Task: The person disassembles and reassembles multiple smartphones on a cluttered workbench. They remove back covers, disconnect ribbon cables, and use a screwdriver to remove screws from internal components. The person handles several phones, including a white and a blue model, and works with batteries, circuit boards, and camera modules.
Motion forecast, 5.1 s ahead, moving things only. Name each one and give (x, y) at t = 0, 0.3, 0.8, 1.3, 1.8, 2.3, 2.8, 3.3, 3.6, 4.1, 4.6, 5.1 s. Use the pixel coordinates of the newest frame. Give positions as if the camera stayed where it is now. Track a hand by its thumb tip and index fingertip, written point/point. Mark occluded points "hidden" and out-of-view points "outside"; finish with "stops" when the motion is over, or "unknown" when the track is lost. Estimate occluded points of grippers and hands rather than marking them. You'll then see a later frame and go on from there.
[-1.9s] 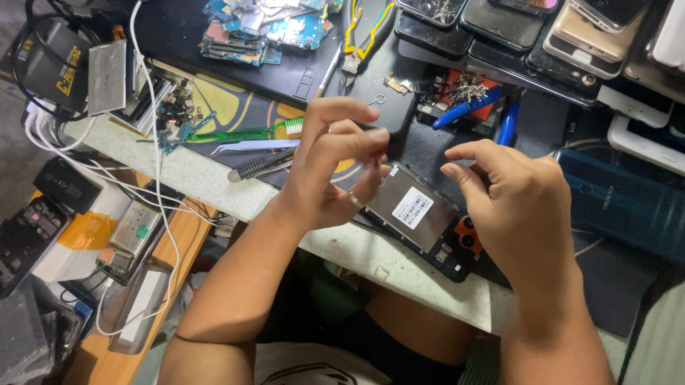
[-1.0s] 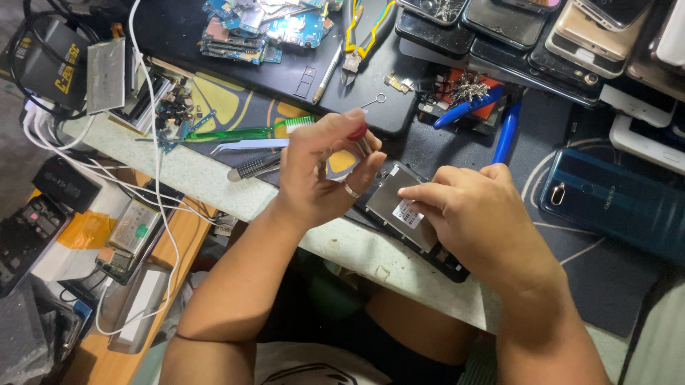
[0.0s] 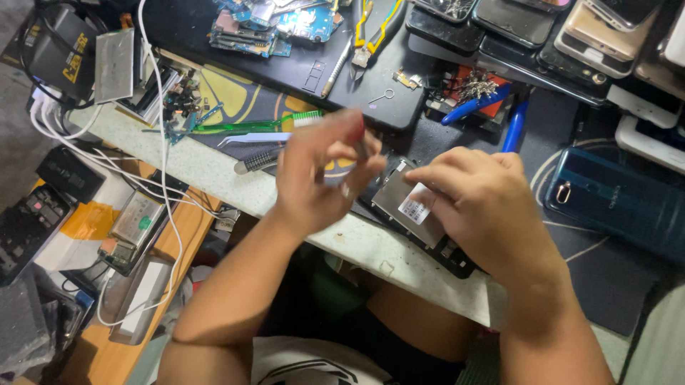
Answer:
red-capped precision screwdriver: (360, 144) (356, 185) (360, 185) (360, 183) (360, 188) (370, 189) (364, 185) (361, 187) (354, 185) stops
left hand: (381, 163)/(355, 119) (365, 191)/(344, 163) (369, 191)/(353, 164) (379, 191)/(359, 158) (370, 197)/(358, 160) (370, 200)/(368, 166) (364, 191)/(360, 161) (372, 190)/(355, 159) (375, 189)/(328, 157) (369, 182)/(334, 156) (367, 188)/(323, 162) (369, 192)/(316, 161)
right hand: (410, 198)/(409, 181) (413, 209)/(406, 187) (410, 208)/(407, 186) (409, 208)/(404, 186) (409, 208)/(404, 186) (409, 206)/(404, 186) (400, 207)/(400, 194) (398, 218)/(392, 196) (394, 219)/(393, 198) (394, 221)/(389, 194) (395, 224)/(388, 197) (389, 214)/(396, 205)

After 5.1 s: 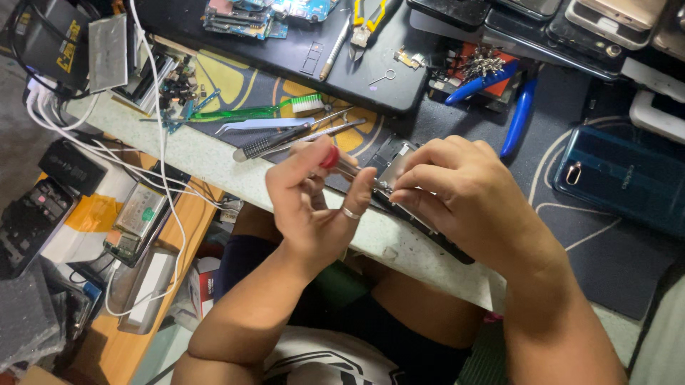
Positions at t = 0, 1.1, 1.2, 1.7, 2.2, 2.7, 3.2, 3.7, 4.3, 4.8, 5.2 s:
red-capped precision screwdriver: (351, 171) (404, 200) (407, 199) (383, 195) (383, 197) (390, 196) (390, 194) (386, 188) (376, 183) (379, 186) (386, 194)
left hand: (371, 178)/(315, 145) (387, 205)/(396, 186) (390, 207)/(398, 182) (390, 200)/(383, 170) (392, 203)/(385, 171) (387, 202)/(389, 173) (385, 199)/(387, 172) (393, 193)/(378, 162) (393, 186)/(366, 156) (392, 188)/(371, 162) (399, 194)/(384, 170)
right hand: (392, 200)/(399, 190) (426, 193)/(411, 177) (426, 192)/(412, 177) (429, 191)/(408, 176) (426, 197)/(407, 177) (427, 195)/(407, 176) (421, 194)/(406, 175) (411, 206)/(398, 186) (409, 208)/(397, 189) (412, 206)/(402, 187) (411, 204)/(404, 187)

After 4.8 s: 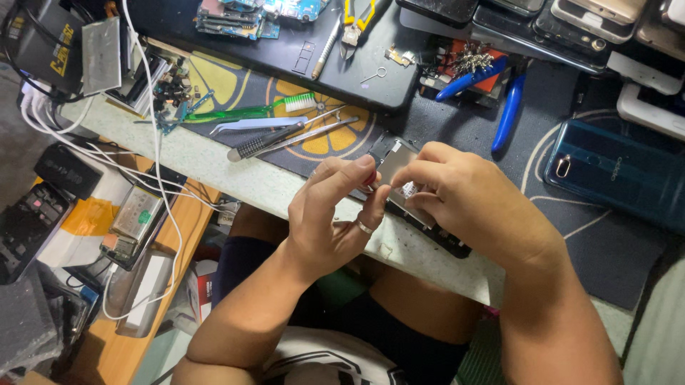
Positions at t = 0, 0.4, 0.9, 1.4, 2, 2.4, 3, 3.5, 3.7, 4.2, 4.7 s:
red-capped precision screwdriver: (371, 183) (379, 190) (384, 186) (350, 174) (327, 167) (329, 169) (354, 180) (332, 164) (324, 162) (375, 188) (397, 201)
opened black phone with silver labeled panel: (412, 197) (413, 195) (412, 196) (408, 193) (399, 179) (402, 189) (408, 195) (406, 191) (411, 196) (421, 196) (423, 195)
left hand: (385, 184)/(363, 159) (392, 191)/(375, 166) (388, 197)/(371, 163) (372, 184)/(317, 148) (353, 177)/(292, 148) (354, 177)/(291, 147) (372, 190)/(328, 152) (358, 180)/(300, 134) (357, 176)/(294, 137) (388, 201)/(353, 159) (399, 208)/(385, 179)
right hand: (406, 203)/(396, 185) (405, 201)/(398, 184) (406, 203)/(396, 186) (392, 209)/(391, 194) (389, 206)/(391, 198) (394, 198)/(394, 191) (400, 196)/(398, 188) (395, 217)/(391, 200) (398, 204)/(398, 195) (432, 192)/(422, 175) (441, 187)/(427, 172)

